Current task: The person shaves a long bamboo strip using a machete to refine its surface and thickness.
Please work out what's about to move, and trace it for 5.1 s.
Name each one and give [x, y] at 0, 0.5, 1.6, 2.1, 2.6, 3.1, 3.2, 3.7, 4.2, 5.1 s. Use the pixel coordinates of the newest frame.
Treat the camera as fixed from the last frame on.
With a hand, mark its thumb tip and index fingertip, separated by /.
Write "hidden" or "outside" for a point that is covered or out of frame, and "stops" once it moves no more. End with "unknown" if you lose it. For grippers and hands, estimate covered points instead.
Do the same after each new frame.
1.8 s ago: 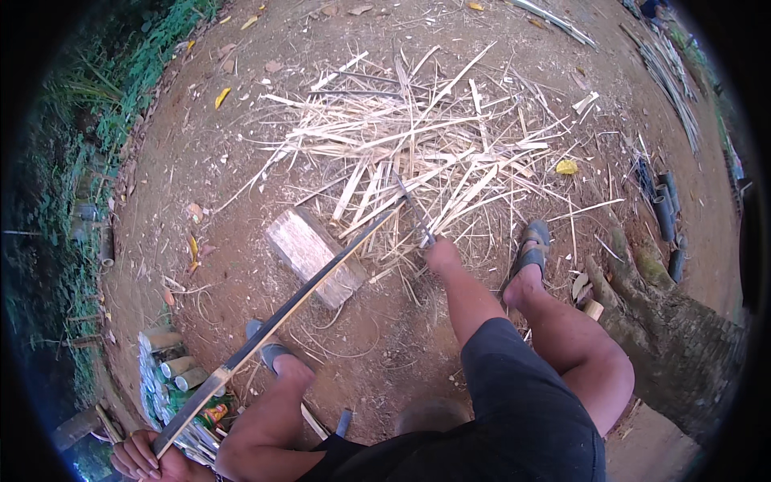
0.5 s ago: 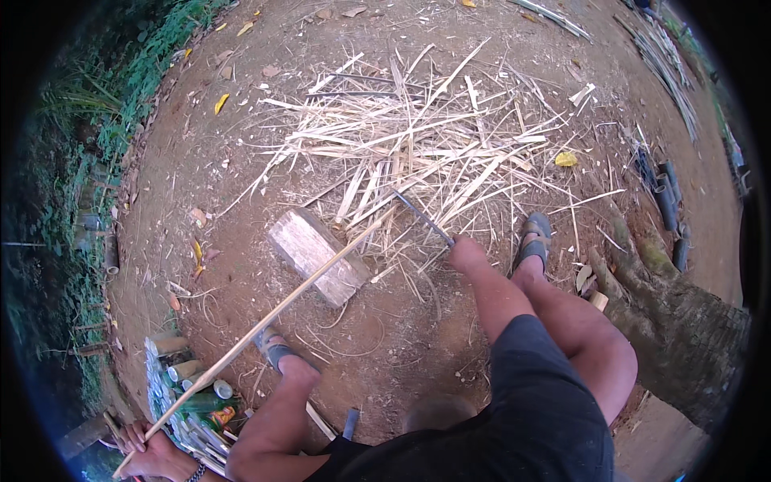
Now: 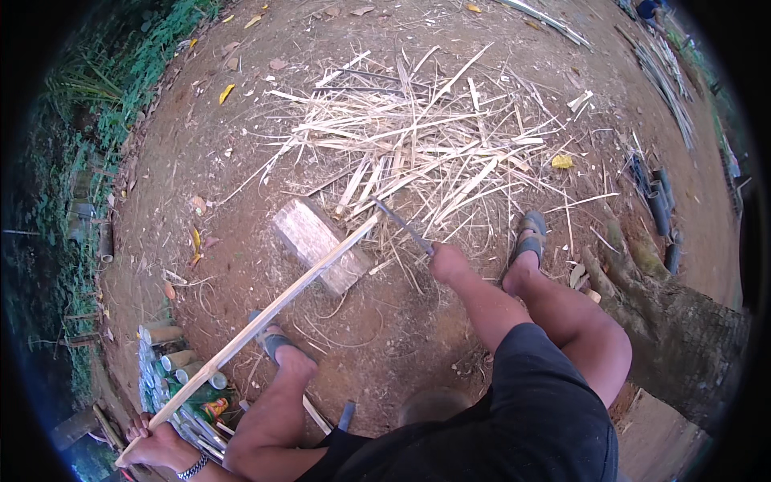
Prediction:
machete with red handle: [410, 230] [365, 241] [311, 287] [381, 240] [351, 262] [405, 231] [392, 237] [363, 246] [413, 240] [389, 233]
left hand: [121, 468]/[133, 437] [122, 469]/[135, 442] [118, 455]/[121, 427] [120, 477]/[132, 460] [110, 471]/[126, 460] [102, 459]/[121, 455] [107, 460]/[124, 457] [115, 475]/[127, 458] [109, 470]/[123, 454] [115, 463]/[128, 452]
right hand: [436, 261]/[434, 254] [423, 268]/[419, 262] [363, 312]/[364, 308] [405, 279]/[402, 272] [396, 286]/[393, 281] [424, 267]/[424, 260] [423, 270]/[424, 264] [401, 283]/[401, 278] [425, 274]/[428, 269] [414, 271]/[413, 261]

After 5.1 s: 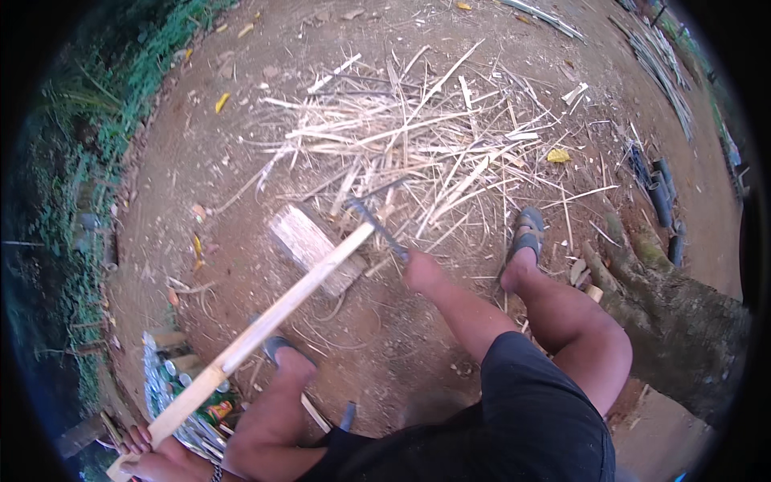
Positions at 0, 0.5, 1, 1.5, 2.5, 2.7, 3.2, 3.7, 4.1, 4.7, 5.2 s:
long bamboo strip: [253, 334] [257, 331] [257, 333] [257, 331] [203, 404] [220, 438] outside outside outside outside outside
machete with red handle: [385, 234] [418, 237] [359, 264] [410, 235] [428, 260] [412, 269] [339, 435] [330, 451] outside [402, 443] outside
left hand: [116, 460]/[129, 449] [114, 451]/[127, 444] [126, 454]/[136, 442] [123, 455]/[134, 441] [132, 454]/[116, 403] [149, 472]/[141, 433] outside outside outside outside outside
right hand: [411, 271]/[410, 261] [434, 275]/[437, 269] [399, 286]/[397, 278] [418, 275]/[421, 267] [424, 305]/[428, 300] [402, 319]/[409, 307] [335, 481]/[340, 463] outside/[336, 475] outside outside/[366, 470] outside

